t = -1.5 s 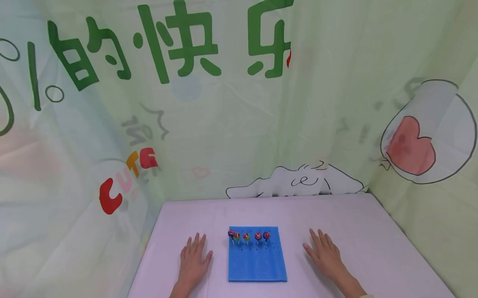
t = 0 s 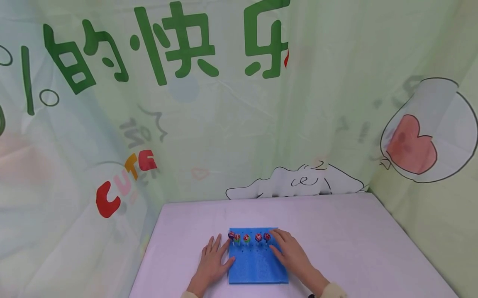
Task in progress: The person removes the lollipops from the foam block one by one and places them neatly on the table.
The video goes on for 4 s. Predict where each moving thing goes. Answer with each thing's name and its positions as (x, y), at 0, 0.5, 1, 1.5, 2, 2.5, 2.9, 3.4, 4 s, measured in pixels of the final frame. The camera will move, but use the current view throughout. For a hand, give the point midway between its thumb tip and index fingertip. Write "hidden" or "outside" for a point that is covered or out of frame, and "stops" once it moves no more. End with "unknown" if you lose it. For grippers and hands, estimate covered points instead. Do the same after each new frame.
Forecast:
purple lollipop: (267, 238) (267, 238) (266, 238) (268, 234) (274, 240) (291, 245) (294, 247) (293, 247) (298, 250)
right hand: (280, 239) (277, 238) (276, 237) (278, 234) (284, 240) (302, 245) (305, 246) (304, 246) (299, 241)

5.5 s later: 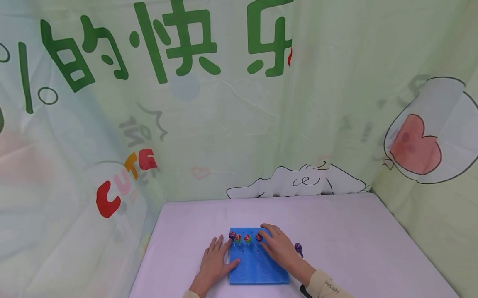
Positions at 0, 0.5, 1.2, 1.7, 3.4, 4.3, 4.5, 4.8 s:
purple lollipop: (259, 238) (259, 236) (268, 237) (284, 240) (310, 246) stops
right hand: (269, 238) (269, 236) (279, 237) (295, 240) (318, 240) (280, 229) (271, 233) (262, 238)

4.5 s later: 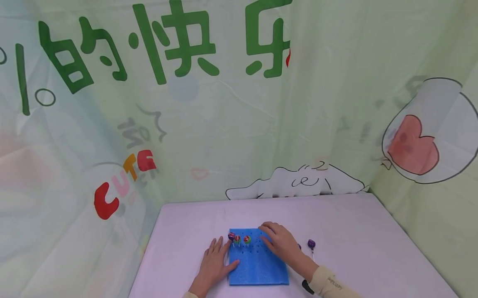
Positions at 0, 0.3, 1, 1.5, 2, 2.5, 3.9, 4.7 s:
green lollipop: (247, 240) (247, 240) (247, 240) (247, 236) (248, 235) (259, 242) (311, 236) (326, 243)
right hand: (270, 234) (261, 239) (257, 240) (258, 237) (259, 234) (269, 242) (320, 237) (336, 243)

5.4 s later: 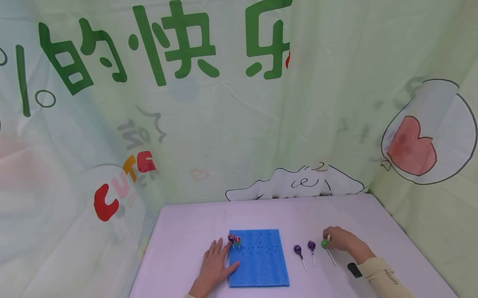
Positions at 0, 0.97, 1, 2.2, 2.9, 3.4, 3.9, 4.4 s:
right hand: (336, 243) (300, 224) (298, 224) (251, 239) (247, 241) (248, 241) (249, 240) (251, 238)

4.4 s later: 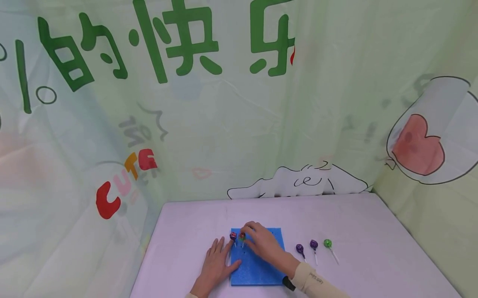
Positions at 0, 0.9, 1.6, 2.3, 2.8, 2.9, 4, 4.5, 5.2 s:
green lollipop: (243, 236) (271, 247) (301, 244) (326, 239) (342, 240) (342, 240) (339, 241) stops
right hand: (253, 237) (281, 246) (313, 244) (337, 237) (353, 239) (353, 239) (350, 239) (345, 233) (311, 220)

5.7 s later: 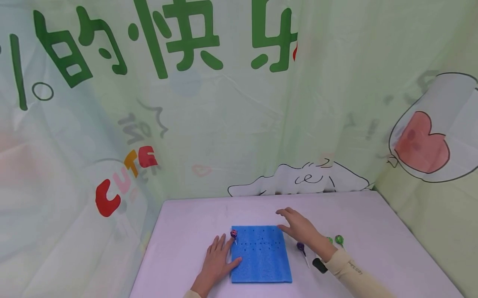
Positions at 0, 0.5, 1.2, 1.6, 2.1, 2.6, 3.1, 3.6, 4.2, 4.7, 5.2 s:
purple lollipop: (234, 235) (234, 235) (234, 235) (233, 234) (233, 234) (234, 232) (239, 232) (250, 238) (265, 238) (279, 240) (295, 239)
right hand: (288, 220) (267, 227) (245, 232) (244, 234) (244, 234) (245, 231) (250, 231) (261, 236) (276, 237) (290, 239) (305, 239)

